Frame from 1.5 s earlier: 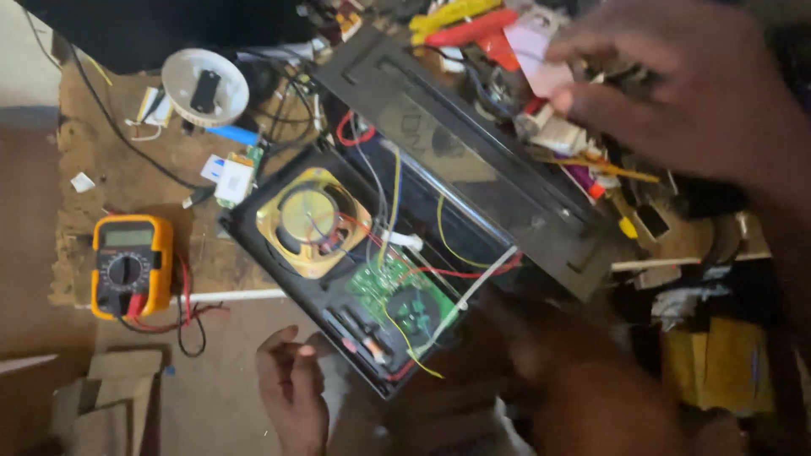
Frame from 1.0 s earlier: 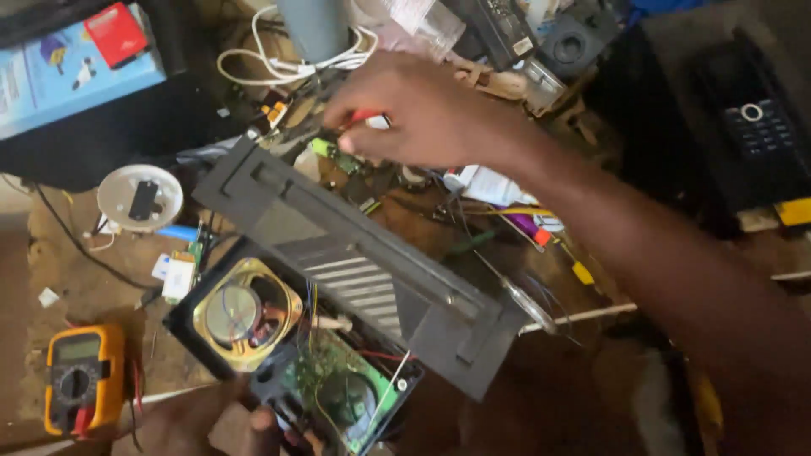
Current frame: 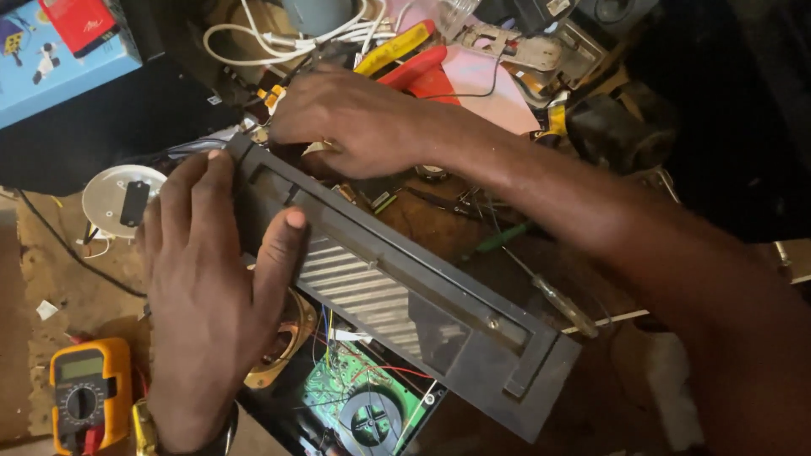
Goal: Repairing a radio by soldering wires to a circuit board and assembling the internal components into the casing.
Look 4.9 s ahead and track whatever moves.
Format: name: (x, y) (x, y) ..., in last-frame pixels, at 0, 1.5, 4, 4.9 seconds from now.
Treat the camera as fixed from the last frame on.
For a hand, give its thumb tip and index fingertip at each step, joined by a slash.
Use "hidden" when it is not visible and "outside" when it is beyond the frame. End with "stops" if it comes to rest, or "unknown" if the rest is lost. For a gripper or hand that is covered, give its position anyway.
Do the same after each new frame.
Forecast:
red and yellow handled pliers: (398, 61) (386, 77) hidden hidden
left hand: (292, 218)/(225, 157) (293, 225)/(236, 159) (195, 433)/(202, 419) (247, 417)/(241, 403)
right hand: (312, 156)/(286, 145) (441, 48)/(448, 33) unknown

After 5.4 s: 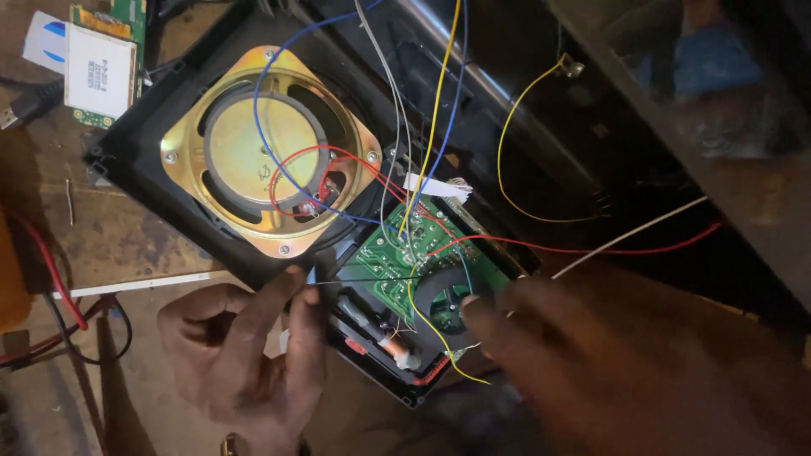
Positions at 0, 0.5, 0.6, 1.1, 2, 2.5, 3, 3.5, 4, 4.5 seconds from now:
thin black wire: (364, 280) (360, 277) (362, 277) (362, 278) (362, 278) (362, 280) (359, 279) (358, 279) (358, 283) (365, 299)
short teal wire: (466, 275) (469, 260) (471, 258) (488, 259) (495, 264) (496, 264) (491, 265) (482, 256) (480, 250) (476, 253)
left hand: (303, 283)/(286, 274) (296, 280)/(276, 270) (296, 280)/(276, 270) (295, 285)/(277, 276) (293, 289)/(275, 279) (298, 297)/(284, 285) (292, 301)/(284, 283) (282, 302)/(283, 287) (270, 312)/(290, 287) (290, 325)/(308, 307)
right hand: (525, 363)/(479, 314) (529, 356)/(480, 300) (528, 348)/(491, 296) (549, 320)/(538, 272) (571, 301)/(545, 281) (570, 301)/(540, 282) (583, 300)/(538, 281) (563, 296)/(505, 273) (554, 306)/(501, 266) (551, 303)/(500, 270)

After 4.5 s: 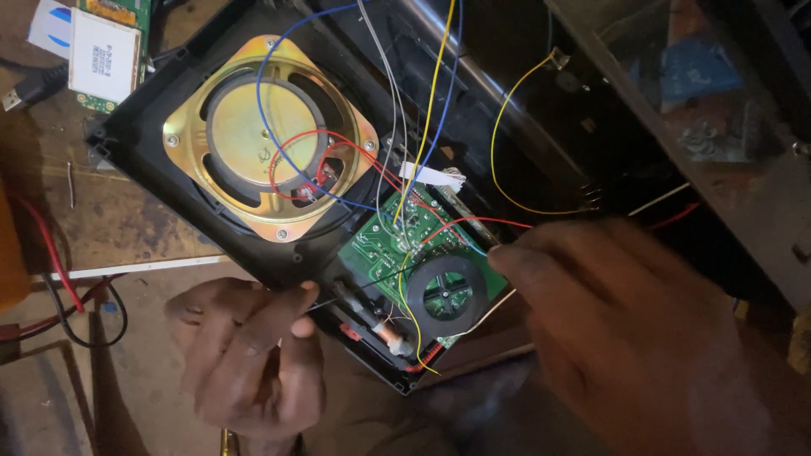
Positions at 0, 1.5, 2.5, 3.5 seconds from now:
short yellow wire: (416, 322) (416, 322) (409, 314) (403, 308)
short teal wire: (471, 243) (472, 271) (513, 314) (513, 314)
right hand: (542, 286)/(494, 255) (505, 335)/(475, 309) (439, 411)/(413, 360) (433, 419)/(400, 359)

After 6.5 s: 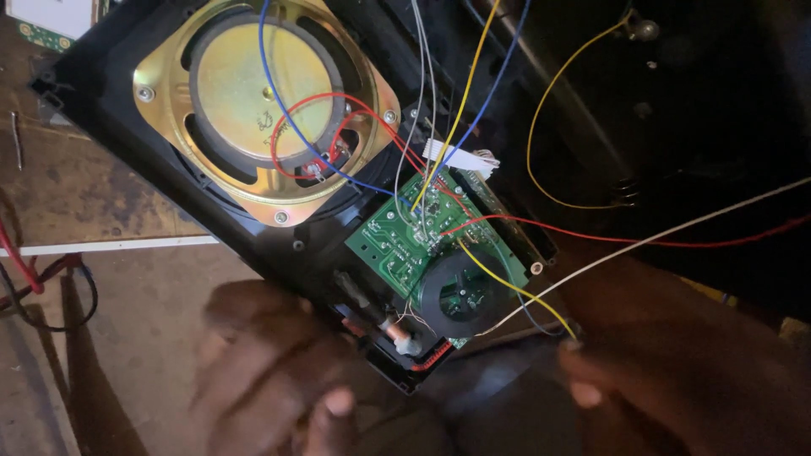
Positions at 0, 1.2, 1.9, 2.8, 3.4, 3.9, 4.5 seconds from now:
short yellow wire: (513, 288) (460, 280) (401, 350) (267, 339) (286, 370) (199, 375) (290, 349)
left hand: (342, 387)/(355, 353) (417, 379)/(400, 372) (331, 365)/(305, 328) (248, 353)/(270, 330) (272, 380)/(290, 349) (293, 365)/(282, 341) (328, 331)/(347, 314)
right hand: (595, 406)/(572, 351) (550, 329)/(522, 297) (477, 411)/(426, 383) (400, 403)/(392, 269) (373, 386)/(362, 380) (462, 406)/(443, 396) outside

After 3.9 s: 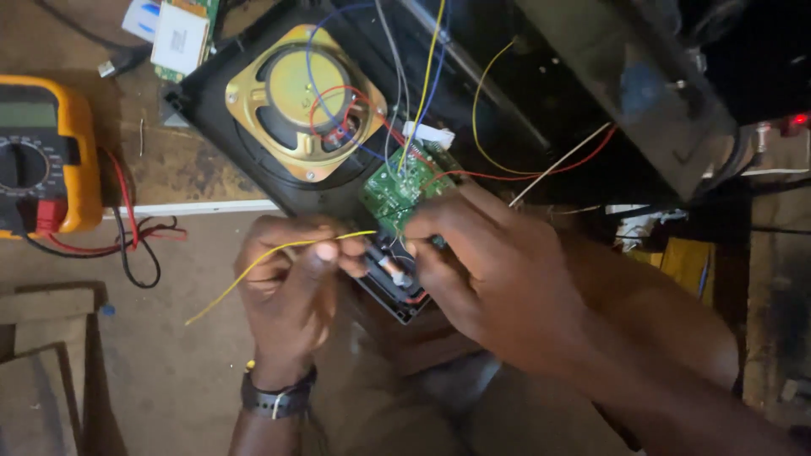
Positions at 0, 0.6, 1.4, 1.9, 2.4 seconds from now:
short yellow wire: (272, 251) (323, 246) (376, 218) (411, 200) (451, 182)
left hand: (327, 247)/(319, 239) (347, 233)/(358, 240) (372, 181)/(366, 196) (406, 200)/(405, 203) (407, 186)/(408, 185)
right hand: (427, 247)/(416, 243) outside outside unknown

